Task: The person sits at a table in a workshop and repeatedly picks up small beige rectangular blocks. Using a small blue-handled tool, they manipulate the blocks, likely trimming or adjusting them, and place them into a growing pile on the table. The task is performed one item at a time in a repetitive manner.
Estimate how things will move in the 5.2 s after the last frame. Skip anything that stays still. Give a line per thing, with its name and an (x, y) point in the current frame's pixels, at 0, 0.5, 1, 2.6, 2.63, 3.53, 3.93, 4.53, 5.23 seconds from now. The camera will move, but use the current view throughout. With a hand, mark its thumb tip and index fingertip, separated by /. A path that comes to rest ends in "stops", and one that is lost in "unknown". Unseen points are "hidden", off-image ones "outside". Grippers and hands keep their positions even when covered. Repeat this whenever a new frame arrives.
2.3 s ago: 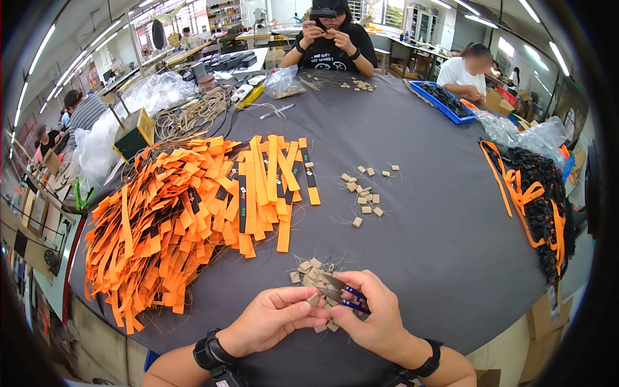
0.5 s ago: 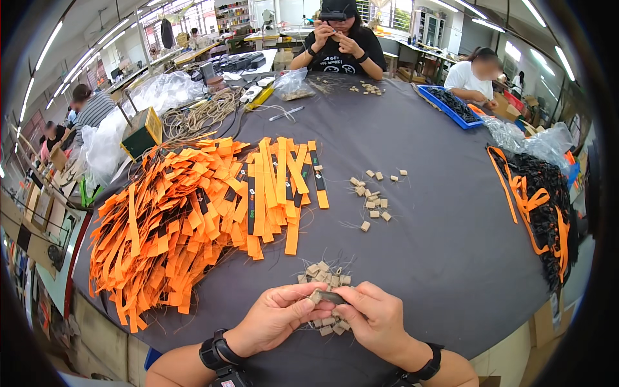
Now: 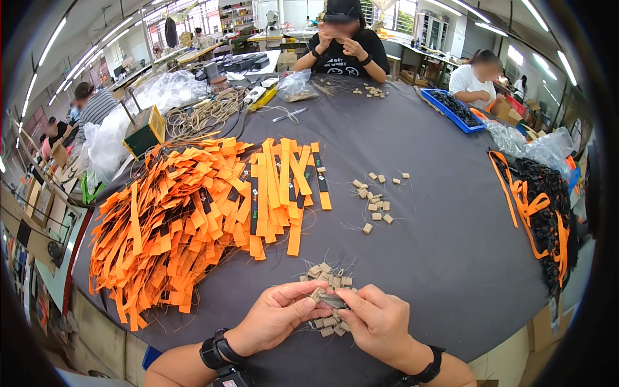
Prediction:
blue-handled thread snips: (339, 303) (336, 303) (352, 309) (359, 303) (359, 303) (342, 297) (341, 297) (340, 299) (347, 300)
small beige block: (317, 294) (317, 297) (329, 306) (332, 309) (332, 309) (316, 296) stops
left hand: (309, 299)/(323, 283) (310, 301)/(327, 284) (322, 310)/(332, 297) (324, 316)/(338, 299) (324, 316)/(337, 299) (307, 299)/(323, 285) (308, 299)/(323, 285) unknown
right hand: (341, 311)/(341, 293) (341, 311)/(342, 294) (334, 312)/(338, 307) (337, 306)/(342, 305) (338, 306)/(342, 305) (345, 308)/(345, 286) stops

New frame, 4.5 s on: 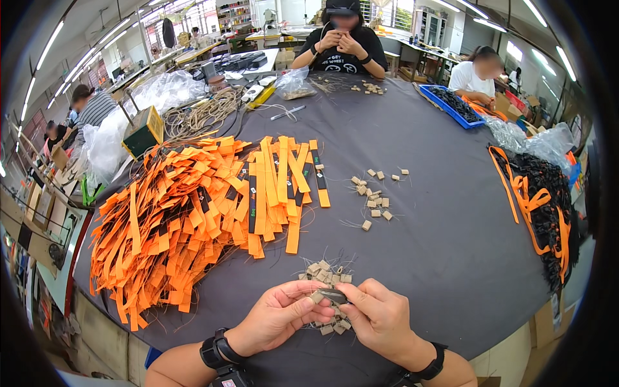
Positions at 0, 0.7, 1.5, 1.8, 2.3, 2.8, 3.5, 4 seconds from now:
blue-handled thread snips: (339, 297) (345, 298) (353, 299) (379, 274) (356, 316) (369, 302) (361, 295) (342, 301)
small beige block: (316, 294) (316, 294) (331, 307) (359, 276) (380, 202) stops
small beige block: hidden hidden hidden hidden hidden (331, 310) (323, 303) (318, 299)

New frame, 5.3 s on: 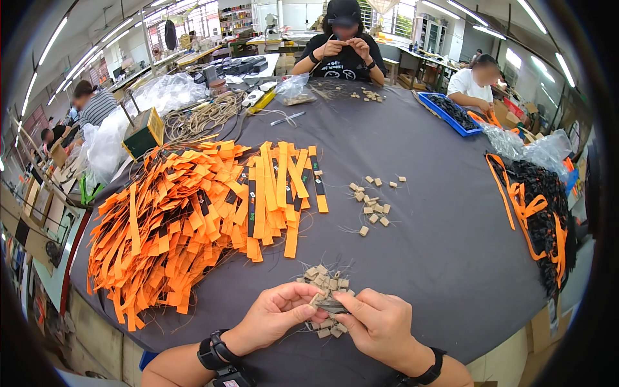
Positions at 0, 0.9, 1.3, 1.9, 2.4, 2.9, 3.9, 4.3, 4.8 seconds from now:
blue-handled thread snips: (336, 307) (334, 306) (348, 319) (355, 304) (340, 297) (337, 301) stops
small beige block: (316, 301) (318, 302) (323, 312) (328, 315) (316, 300) (317, 301) (317, 303) (319, 306) (317, 300)
left hand: (309, 307)/(322, 293) (311, 307)/(323, 295) (322, 319)/(319, 305) (320, 316)/(332, 302) (312, 305)/(321, 289) unknown
right hand: (336, 316)/(339, 296) (339, 316)/(336, 297) (326, 321)/(328, 312) (334, 310)/(336, 309) (343, 309)/(346, 287) (342, 310)/(343, 290) (342, 312)/(342, 292) (337, 313)/(336, 294) (343, 313)/(343, 294)

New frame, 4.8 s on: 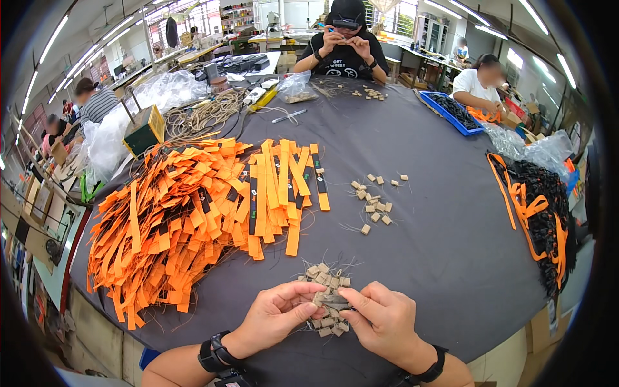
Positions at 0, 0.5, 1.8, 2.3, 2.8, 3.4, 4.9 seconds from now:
blue-handled thread snips: (339, 302) (337, 303) (415, 249) (355, 262) (346, 264) (374, 243) (364, 273)
small beige block: (318, 299) (319, 300) (386, 246) (398, 179) stops
left hand: (313, 306)/(322, 288) (315, 307)/(324, 289) (292, 284)/(297, 272) (309, 311)/(320, 284) (312, 313)/(323, 286) (313, 315)/(322, 287) (297, 296)/(309, 287)
right hand: (345, 312)/(345, 293) (343, 313)/(342, 294) (393, 254)/(388, 254) (348, 269)/(349, 262) (343, 269)/(342, 261) (364, 251)/(364, 240) (362, 277)/(359, 265)

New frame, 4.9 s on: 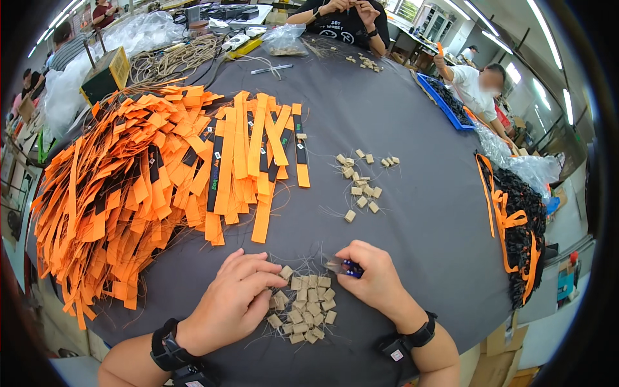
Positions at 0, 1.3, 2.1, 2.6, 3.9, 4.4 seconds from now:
blue-handled thread snips: (345, 268) (333, 322) (327, 323) stops
left hand: (266, 293)/(282, 283) (298, 326)/(308, 307) unknown
right hand: (342, 272)/(340, 258) (337, 331)/(343, 305) (331, 333)/(335, 313) (332, 332)/(337, 314) stops

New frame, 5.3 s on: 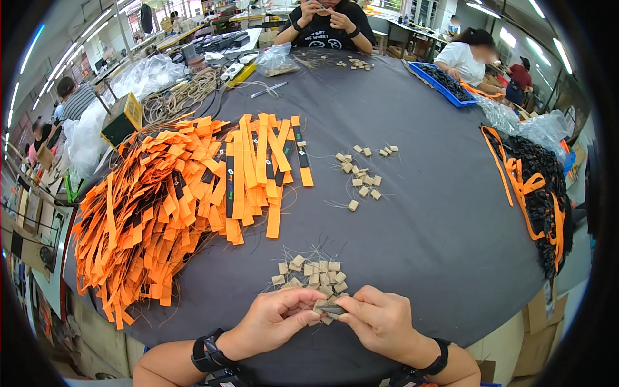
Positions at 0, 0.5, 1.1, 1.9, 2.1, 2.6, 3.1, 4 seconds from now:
blue-handled thread snips: (335, 309) (354, 307) (360, 306) (339, 302) (338, 302) (343, 301) (337, 305) (350, 314)
left hand: (313, 313)/(321, 298) (323, 316)/(325, 313) (324, 319)/(334, 301) (313, 305)/(324, 290) stops
right hand: (341, 317)/(342, 300) (333, 315)/(332, 308) (339, 307)/(340, 295) (342, 311)/(343, 290) (340, 312)/(340, 290) (346, 309)/(345, 290) (342, 313)/(342, 295) (330, 319)/(326, 308)

